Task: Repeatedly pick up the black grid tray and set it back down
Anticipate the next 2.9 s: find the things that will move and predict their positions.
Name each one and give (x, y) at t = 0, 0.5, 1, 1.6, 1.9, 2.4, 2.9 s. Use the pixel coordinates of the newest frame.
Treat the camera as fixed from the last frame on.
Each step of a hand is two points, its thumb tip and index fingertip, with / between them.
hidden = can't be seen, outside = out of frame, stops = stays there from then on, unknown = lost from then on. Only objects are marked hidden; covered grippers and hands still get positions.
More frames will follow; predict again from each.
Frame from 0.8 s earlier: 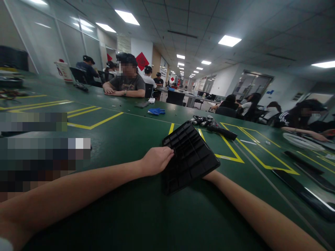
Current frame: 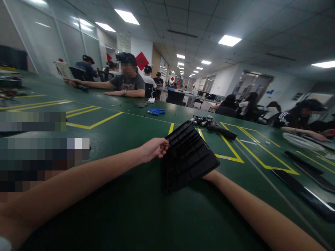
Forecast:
black grid tray: (189, 156) (185, 150) (130, 127) (127, 127) (127, 127) (127, 127) hidden
left hand: (169, 143)/(168, 146) (172, 150)/(168, 145) (136, 128)/(129, 129) (158, 143)/(164, 141) (180, 173)/(185, 171) (158, 143)/(157, 144) unknown

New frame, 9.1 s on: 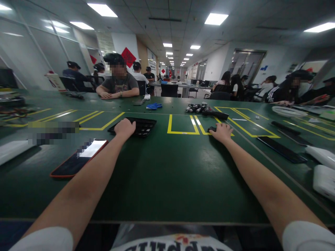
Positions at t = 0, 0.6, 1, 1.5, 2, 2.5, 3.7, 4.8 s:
black grid tray: (135, 127) (132, 126) (132, 126) (132, 126) (135, 126) (162, 123) (180, 135) (180, 135)
small black stand post: (213, 130) (217, 131) (213, 130) (212, 130) (213, 129) (186, 131) hidden hidden
left hand: (134, 120)/(131, 121) (170, 137)/(172, 134) (185, 151)/(185, 149) (161, 131)/(161, 132) (138, 126)/(130, 128) (159, 127)/(155, 126) (165, 133)/(163, 129) (173, 135)/(169, 135)
right hand: (210, 130)/(215, 125) (179, 139)/(178, 133) (212, 131)/(215, 128) (212, 132)/(214, 129) (212, 132)/(213, 128) (185, 135)/(186, 128) (178, 142)/(173, 138) (178, 142)/(173, 139)

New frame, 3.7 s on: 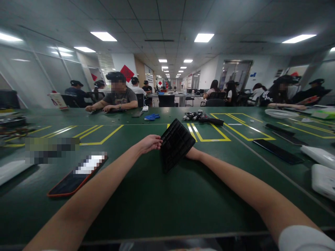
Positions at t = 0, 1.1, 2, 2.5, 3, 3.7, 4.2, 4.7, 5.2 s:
black grid tray: (177, 144) (177, 144) (178, 144) (176, 143) (138, 138) stops
left hand: (163, 143)/(161, 140) (171, 145)/(167, 145) (165, 141)/(162, 141) (170, 146)/(166, 142) (142, 139)/(135, 141) (169, 145)/(173, 144) (184, 158)/(185, 158) (166, 149)/(169, 146) (167, 144)/(168, 145)
right hand: (176, 151)/(171, 147) (176, 151)/(171, 148) (177, 151)/(171, 146) (177, 150)/(172, 146) (207, 138)/(209, 134) (175, 151)/(175, 146) (197, 137)/(197, 133) (207, 138)/(211, 136) (207, 138)/(211, 136)

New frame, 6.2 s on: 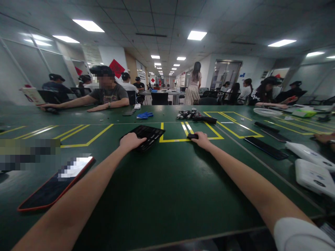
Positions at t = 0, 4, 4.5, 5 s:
black grid tray: (144, 137) (175, 144) stops
left hand: (145, 138)/(135, 141) (164, 144)/(162, 144) (162, 143)/(162, 140) (168, 149)/(165, 143)

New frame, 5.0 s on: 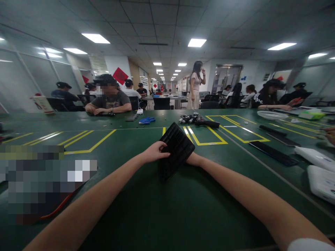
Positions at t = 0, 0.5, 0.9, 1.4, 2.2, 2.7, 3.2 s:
black grid tray: (176, 149) (133, 138) (125, 143) (125, 143) (125, 143) (125, 143) (130, 143)
small black stand post: hidden (211, 138) (218, 139) (218, 139) (210, 139) stops
left hand: (170, 156)/(168, 149) (137, 140)/(130, 145) (138, 137)/(141, 133) (166, 151)/(169, 146) (165, 151)/(164, 150) (133, 130)/(134, 132) (133, 146)/(125, 148)
right hand: (174, 157)/(170, 154) (210, 139)/(212, 134) (201, 138)/(204, 131) (177, 151)/(176, 146) (211, 141)/(211, 138) stops

